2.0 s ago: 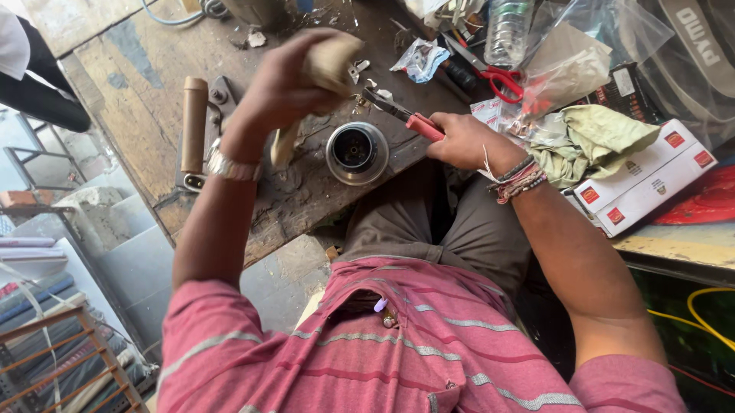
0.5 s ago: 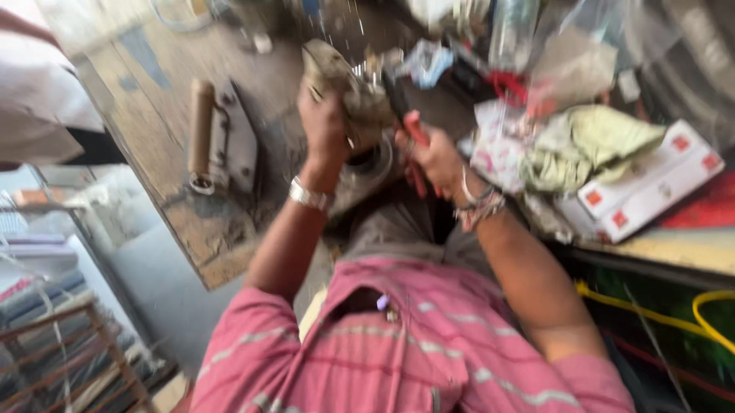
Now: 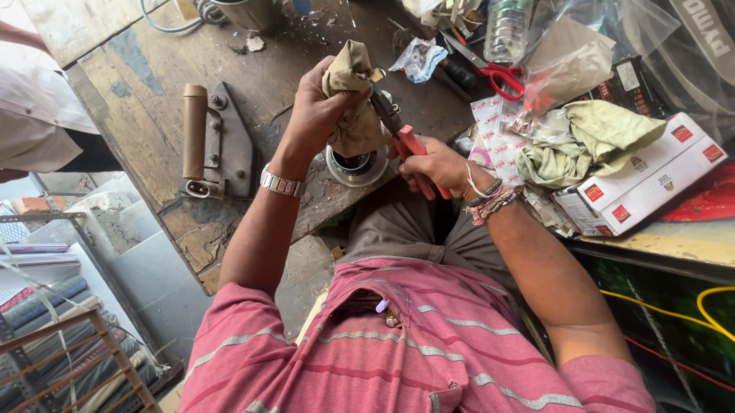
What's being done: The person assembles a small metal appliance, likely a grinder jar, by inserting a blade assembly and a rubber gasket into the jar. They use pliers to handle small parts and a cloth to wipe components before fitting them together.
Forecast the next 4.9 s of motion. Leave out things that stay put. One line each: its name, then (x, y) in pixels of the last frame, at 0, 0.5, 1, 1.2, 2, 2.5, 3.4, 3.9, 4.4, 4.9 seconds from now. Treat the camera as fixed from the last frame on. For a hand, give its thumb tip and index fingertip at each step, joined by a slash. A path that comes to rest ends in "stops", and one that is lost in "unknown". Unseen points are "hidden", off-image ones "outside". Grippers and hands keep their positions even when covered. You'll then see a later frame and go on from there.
steel grinder jar with black base: (357, 164) (357, 164) (357, 164) (357, 164) (357, 164) (357, 164) (351, 151) (415, 128) (398, 123) (407, 131)
red-handled pliers: (403, 138) (403, 135) (403, 134) (414, 139) (416, 159) (429, 96) (450, 117) stops
beige cloth rag: (353, 98) (355, 97) (365, 100) (302, 94) (266, 145) stops
metal blade assembly with shaft: (373, 76) (378, 76) (382, 89) (372, 93) (381, 120) (337, 107) (335, 114) (403, 135) stops
left hand: (365, 86)/(359, 70) (370, 88)/(364, 71) (380, 92)/(370, 81) (292, 74)/(291, 70) (368, 122)/(376, 117) (329, 112)/(330, 105) (327, 121)/(327, 113) (391, 136)/(396, 127) (388, 131)/(392, 120) (381, 122)/(386, 108)
right hand: (403, 169)/(391, 155) (399, 161)/(401, 161) (396, 151)/(403, 153) (399, 170)/(405, 174) (413, 184)/(409, 184) (411, 151)/(424, 114) (342, 164)/(341, 136) (444, 112)/(420, 109) (433, 112)/(406, 106) (443, 109)/(414, 102)

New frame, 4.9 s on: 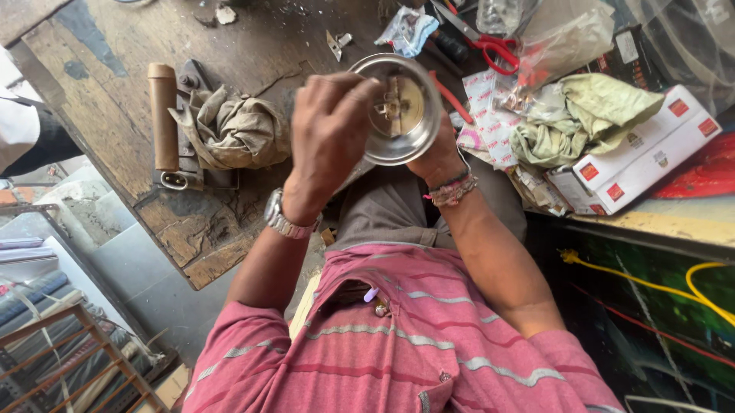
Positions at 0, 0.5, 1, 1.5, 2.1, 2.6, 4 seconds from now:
steel grinder jar with black base: (394, 109) (405, 116) (399, 128) (383, 132) (362, 157) (358, 138) (358, 138)
metal blade assembly with shaft: (390, 107) (399, 113) (396, 122) (393, 128) (352, 107) (312, 86) (358, 94)
left hand: (365, 101)/(369, 85) (382, 94)/(370, 56) (389, 86)/(378, 82) (362, 110)/(343, 94) (335, 167)/(335, 153) (313, 98)/(306, 83) (352, 96)/(355, 82)
right hand: (431, 84)/(400, 77) (430, 94)/(398, 86) (426, 100)/(396, 92) (420, 102)/(392, 102) (389, 147)/(402, 118) (362, 136)/(380, 97) (362, 100)/(360, 85)

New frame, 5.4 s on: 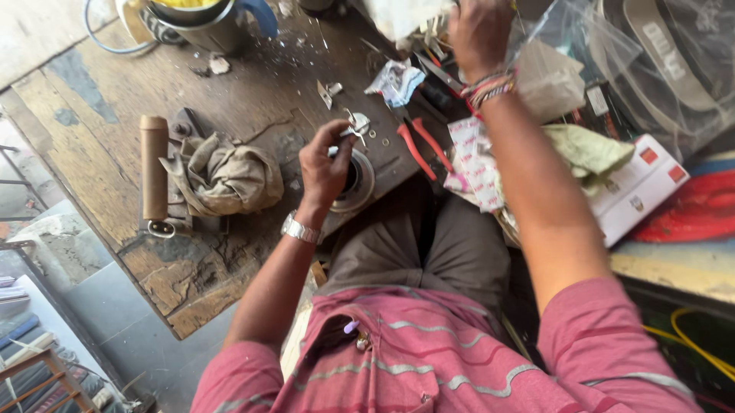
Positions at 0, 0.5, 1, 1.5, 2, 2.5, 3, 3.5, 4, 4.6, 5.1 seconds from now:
steel grinder jar with black base: (354, 181) (354, 181) (354, 181) (354, 181) (354, 181) (354, 181) (354, 181) (354, 181) (354, 181) (374, 150) (361, 158)
metal blade assembly with shaft: (353, 128) (350, 131) (350, 128) (351, 123) (352, 124) (352, 124) (349, 123) (341, 119) (328, 117) (335, 148) (367, 165)
small yellow oil bottle with red cap: hidden hidden outside (415, 98) (386, 112) (391, 111) (422, 76) (376, 107) (356, 100) stops
left hand: (353, 137)/(346, 122) (351, 140)/(343, 125) (351, 136)/(344, 122) (348, 130)/(344, 118) (351, 128)/(347, 117) (351, 130)/(347, 118) (349, 129)/(345, 118) (341, 127)/(335, 116) (328, 126)/(320, 113) (330, 155)/(330, 143) (357, 174)/(362, 155)

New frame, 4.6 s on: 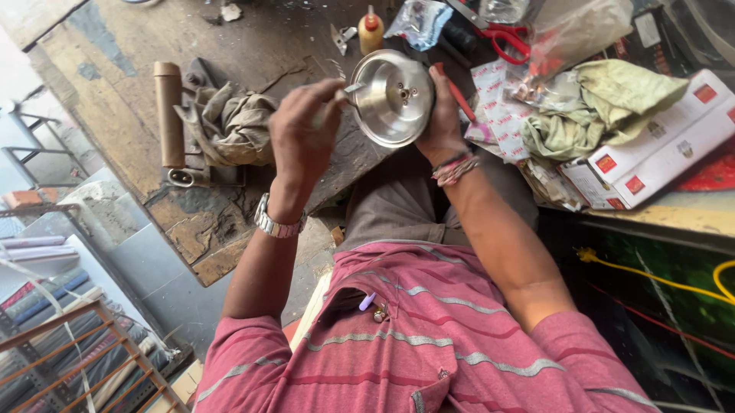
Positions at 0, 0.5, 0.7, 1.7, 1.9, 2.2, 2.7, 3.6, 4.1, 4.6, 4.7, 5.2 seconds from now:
steel grinder jar with black base: (392, 99) (377, 107) (366, 105) (345, 157) (344, 155) (345, 154) (353, 137) (360, 134) (356, 132) (345, 141) stops
metal blade assembly with shaft: (348, 91) (382, 110) hidden hidden hidden hidden hidden hidden hidden hidden hidden hidden
round white plastic coupler: (374, 71) (374, 71) (374, 71) (374, 71) (374, 71) (374, 71) (374, 71) (374, 71) (374, 71) (374, 71) (371, 68) (405, 81)
small metal washer: hidden hidden hidden hidden (398, 90) (391, 86) (370, 119) (375, 124) (362, 117) (350, 128) (346, 129) (352, 132)
left hand: (344, 99)/(343, 84) (372, 121)/(377, 99) (359, 117)/(359, 106) (340, 139)/(353, 127) (337, 136)/(351, 125) (340, 133)/(354, 123) (357, 121)/(366, 108) (364, 120)/(374, 108) (345, 114)/(363, 106) (334, 123)/(354, 114) stops
right hand: (430, 72)/(404, 65) (418, 78)/(388, 76) (409, 97)/(392, 70) (403, 90)/(405, 88) (396, 87)/(400, 85) (388, 82)/(392, 76) (377, 115)/(377, 106) (391, 108)/(388, 98) (412, 93)/(415, 84) (394, 87)/(389, 73) (379, 89)/(371, 71) (418, 76)/(408, 73)

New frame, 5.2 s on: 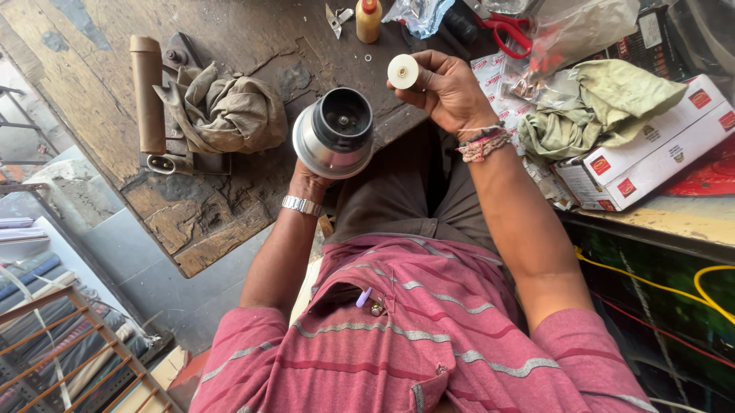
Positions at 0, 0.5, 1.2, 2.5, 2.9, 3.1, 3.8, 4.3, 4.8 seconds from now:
steel grinder jar with black base: (335, 133) (324, 138) (332, 126) (338, 126) (341, 122) (344, 120) (348, 123) (354, 120) (354, 120)
round white plastic coupler: (403, 71) (385, 100) (385, 100) (384, 109) (371, 83) (362, 104) (370, 109) (375, 105) (375, 107)
small metal washer: (367, 57) (367, 57) (357, 55) (347, 113) (352, 110) hidden hidden hidden hidden
left hand: (325, 115)/(345, 107) (316, 119)/(334, 108) (327, 106)/(342, 97) (335, 108)/(348, 95) (337, 105)/(349, 92) (346, 106)/(356, 90) (350, 109)/(362, 95) (350, 104)/(366, 94) (351, 102)/(366, 89)
right hand: (415, 66)/(405, 61) (375, 67)/(381, 60) (367, 64)/(372, 57) (388, 111)/(382, 99) (384, 98)/(377, 76) (374, 114)/(360, 97) (393, 116)/(374, 116) (420, 90)/(386, 66) (384, 118)/(391, 90)

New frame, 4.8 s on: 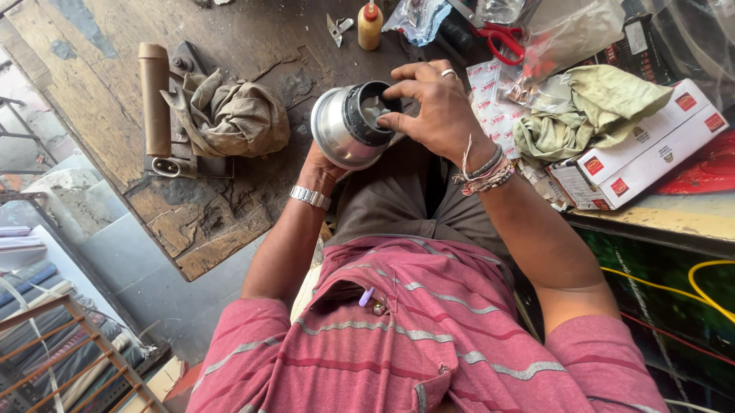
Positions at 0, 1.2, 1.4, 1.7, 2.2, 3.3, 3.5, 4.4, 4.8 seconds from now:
steel grinder jar with black base: (354, 125) (412, 125) (411, 122) (378, 118) (374, 137) (362, 134) (373, 141) (356, 128) (354, 134)
left hand: (351, 107)/(365, 96) (377, 114)/(385, 98) (382, 116)/(383, 102) (384, 126)/(389, 106) (374, 147)/(377, 124) (361, 140)/(365, 126) (363, 152)/(368, 132) (353, 132)/(355, 125) (357, 159)/(361, 131)
right hand: (382, 122)/(390, 95) (433, 84)/(403, 76) (435, 72)/(406, 75) (425, 81)/(392, 74) (413, 151)/(397, 108) (395, 149)/(386, 120) (392, 168)/(394, 117) (394, 166)/(393, 108) (401, 158)/(392, 136)

